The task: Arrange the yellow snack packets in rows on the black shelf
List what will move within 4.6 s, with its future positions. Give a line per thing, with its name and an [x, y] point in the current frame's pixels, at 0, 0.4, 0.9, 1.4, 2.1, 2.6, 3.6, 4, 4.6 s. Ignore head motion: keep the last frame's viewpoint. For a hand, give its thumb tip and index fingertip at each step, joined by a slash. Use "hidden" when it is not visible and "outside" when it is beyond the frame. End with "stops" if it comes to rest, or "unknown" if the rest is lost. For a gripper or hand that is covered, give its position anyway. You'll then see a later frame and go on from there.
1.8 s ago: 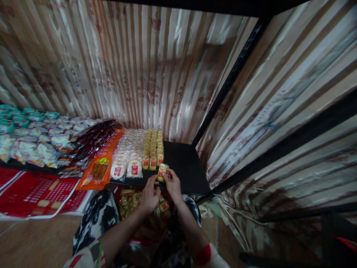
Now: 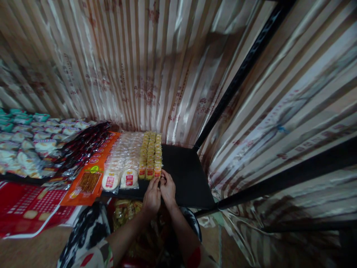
right hand: [163, 179]/[161, 170] [163, 172]/[160, 169] [166, 164]/[162, 161] [167, 160]/[161, 158] [167, 156]/[162, 155] [166, 153]/[160, 152] [167, 144]/[158, 145] [167, 142]/[160, 142] [166, 138]/[158, 140]

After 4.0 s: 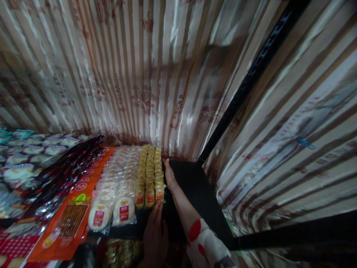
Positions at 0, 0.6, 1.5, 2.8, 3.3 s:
left hand: [160, 221]/[161, 205] [159, 221]/[161, 205] outside/[145, 265] [123, 258]/[126, 248] outside/[133, 252]
right hand: [168, 159]/[159, 158] [166, 153]/[157, 156] outside [127, 259]/[125, 254] outside/[133, 267]

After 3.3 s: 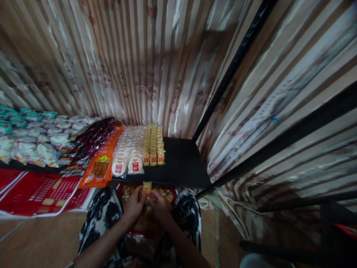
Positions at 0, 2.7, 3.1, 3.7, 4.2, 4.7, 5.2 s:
yellow snack packet: [147, 189] hidden [165, 133] stops

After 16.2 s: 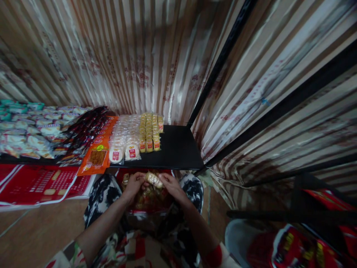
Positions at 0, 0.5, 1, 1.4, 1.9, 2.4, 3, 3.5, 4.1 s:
yellow snack packet: [155, 179] [157, 171] [162, 168] [165, 162] [172, 150] [167, 133] [167, 131] [163, 128] [163, 127]
left hand: [149, 177]/[146, 177] [148, 169]/[148, 167] [155, 163]/[155, 158] [161, 166]/[158, 159] [169, 158]/[165, 153] [171, 139]/[171, 136] [171, 139]/[170, 136] [167, 133]/[165, 131] [168, 136]/[166, 134]
right hand: [159, 175]/[156, 177] [167, 169]/[164, 175] [168, 174]/[168, 168] [174, 162]/[176, 159] [175, 150]/[179, 144] [172, 134]/[170, 131] [168, 131]/[169, 130] [164, 128]/[164, 128] [165, 131]/[166, 130]

